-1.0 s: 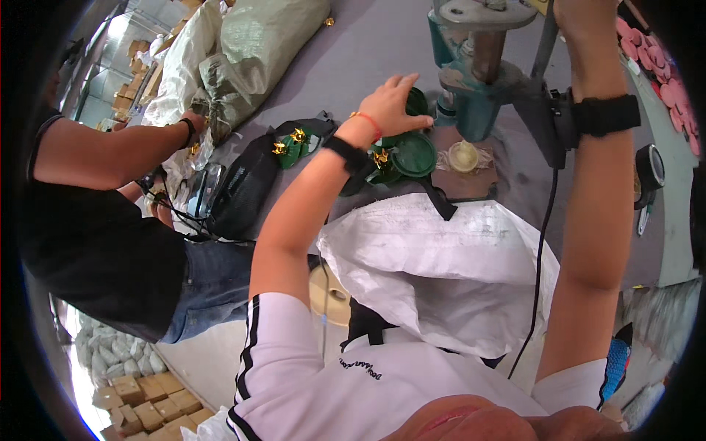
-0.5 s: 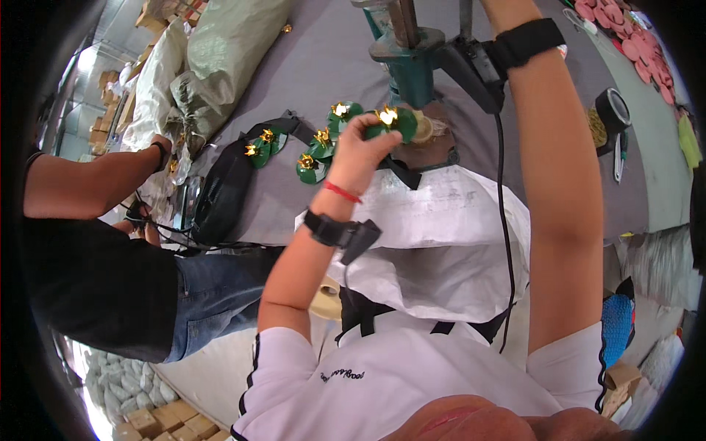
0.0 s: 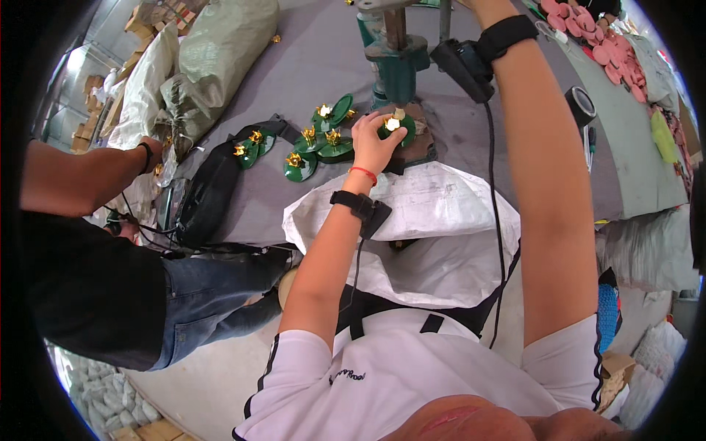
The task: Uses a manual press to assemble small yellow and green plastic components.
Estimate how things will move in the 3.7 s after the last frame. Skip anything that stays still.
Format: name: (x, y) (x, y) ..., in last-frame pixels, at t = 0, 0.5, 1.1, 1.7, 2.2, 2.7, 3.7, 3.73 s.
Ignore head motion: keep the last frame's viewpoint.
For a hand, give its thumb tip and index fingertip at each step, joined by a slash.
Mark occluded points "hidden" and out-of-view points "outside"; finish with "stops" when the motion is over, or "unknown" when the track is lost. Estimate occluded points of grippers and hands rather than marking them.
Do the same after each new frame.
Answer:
green disc with gold ornament: (396, 129) (394, 131) (395, 124) (396, 229) (396, 229) (396, 229) hidden hidden
green disc with gold ornament: (335, 144) (335, 144) (335, 144) (335, 144) (358, 135) (397, 129) (408, 128) (408, 127)
metal press lever with red grip: (446, 19) (454, 39) (472, 32) outside (450, 13) (448, 28) (450, 18) (446, 17)
left hand: (403, 130)/(390, 115) (410, 135)/(397, 118) (415, 128)/(402, 111) (386, 192)/(360, 155) (362, 136)/(346, 122) (410, 129)/(393, 104) (410, 132)/(399, 113) (411, 133)/(399, 114)

